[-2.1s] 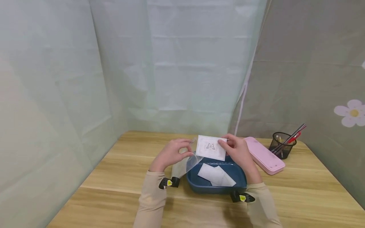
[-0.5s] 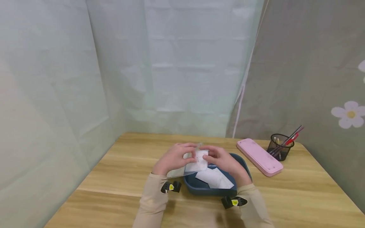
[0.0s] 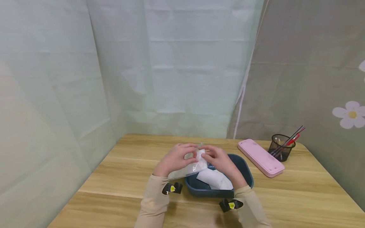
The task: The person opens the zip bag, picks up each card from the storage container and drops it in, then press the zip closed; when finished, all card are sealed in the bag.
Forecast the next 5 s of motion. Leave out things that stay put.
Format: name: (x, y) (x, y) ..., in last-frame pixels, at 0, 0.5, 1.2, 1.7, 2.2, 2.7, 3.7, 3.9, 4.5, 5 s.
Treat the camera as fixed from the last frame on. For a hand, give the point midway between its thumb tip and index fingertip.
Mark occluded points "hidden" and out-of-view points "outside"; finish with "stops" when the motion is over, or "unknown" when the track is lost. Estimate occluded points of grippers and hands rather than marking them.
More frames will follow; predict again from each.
clear plastic zip bag: (186, 168) (186, 167) (186, 168) (186, 167) (187, 166) (187, 164) (188, 162) (189, 160) (186, 159) (184, 161)
white card with a small drawing: (196, 163) (194, 163) (193, 164) (192, 164) (188, 165) (185, 165) hidden hidden hidden hidden
left hand: (190, 160) (189, 159) (190, 158) (191, 157) (191, 157) (191, 156) (187, 151) (186, 151) (181, 150) (180, 152)
right hand: (194, 153) (194, 152) (194, 154) (194, 155) (192, 158) (192, 157) (203, 145) (203, 146) (201, 155) (199, 172)

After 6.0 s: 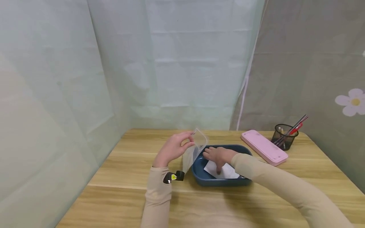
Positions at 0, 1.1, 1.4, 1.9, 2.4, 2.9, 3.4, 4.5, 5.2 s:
white card: (216, 169) (221, 157) (217, 156) (219, 154) (222, 134) (221, 125) (214, 134) (209, 140) (203, 143)
right hand: (205, 166) (210, 148) (210, 146) (212, 142) (223, 134) (225, 128) (218, 134) (211, 134) (203, 137)

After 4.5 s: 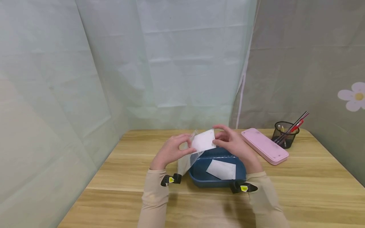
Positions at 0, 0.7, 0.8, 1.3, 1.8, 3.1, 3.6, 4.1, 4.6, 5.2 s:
white card: (204, 141) (197, 145) (197, 146) (195, 145) (182, 162) hidden hidden hidden hidden hidden
right hand: (206, 135) (199, 138) (198, 138) (199, 139) (199, 146) (197, 147) (203, 144) (202, 166) (208, 170) (212, 160)

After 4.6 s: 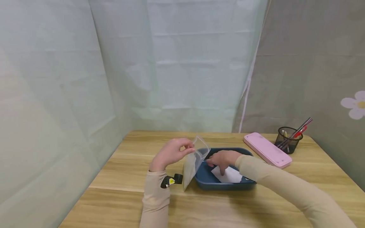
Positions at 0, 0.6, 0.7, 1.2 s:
white card: (227, 175) (227, 171) (227, 170) (227, 161)
right hand: (212, 173) (217, 162) (219, 161) (224, 153)

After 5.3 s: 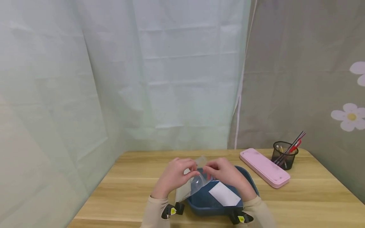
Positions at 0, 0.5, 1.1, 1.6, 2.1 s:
white card: (225, 194) (225, 194) (225, 194) (226, 195) (216, 182)
left hand: (192, 175) (188, 174) (186, 173) stops
right hand: (198, 173) (213, 164) (208, 192) (214, 187) (214, 173)

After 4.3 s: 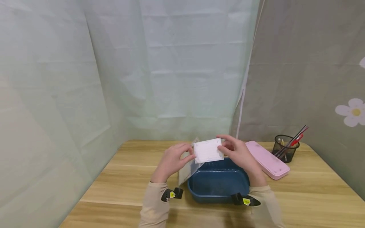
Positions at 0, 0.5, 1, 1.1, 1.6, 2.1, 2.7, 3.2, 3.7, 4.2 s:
clear plastic zip bag: (189, 167) (192, 166) (192, 168) (192, 168) (193, 169) (193, 169) (192, 171) (191, 169) (198, 176) (204, 172)
white card: (208, 151) (204, 153) (201, 158) (201, 159) (199, 162) (196, 164) (186, 175) hidden hidden hidden
left hand: (188, 157) (192, 157) (194, 159) (194, 159) (196, 159) (195, 159) (196, 159) (190, 154) (184, 140) (184, 146)
right hand: (211, 143) (206, 145) (201, 149) (201, 150) (200, 150) (200, 155) (196, 160) (195, 157) (202, 153) (209, 149)

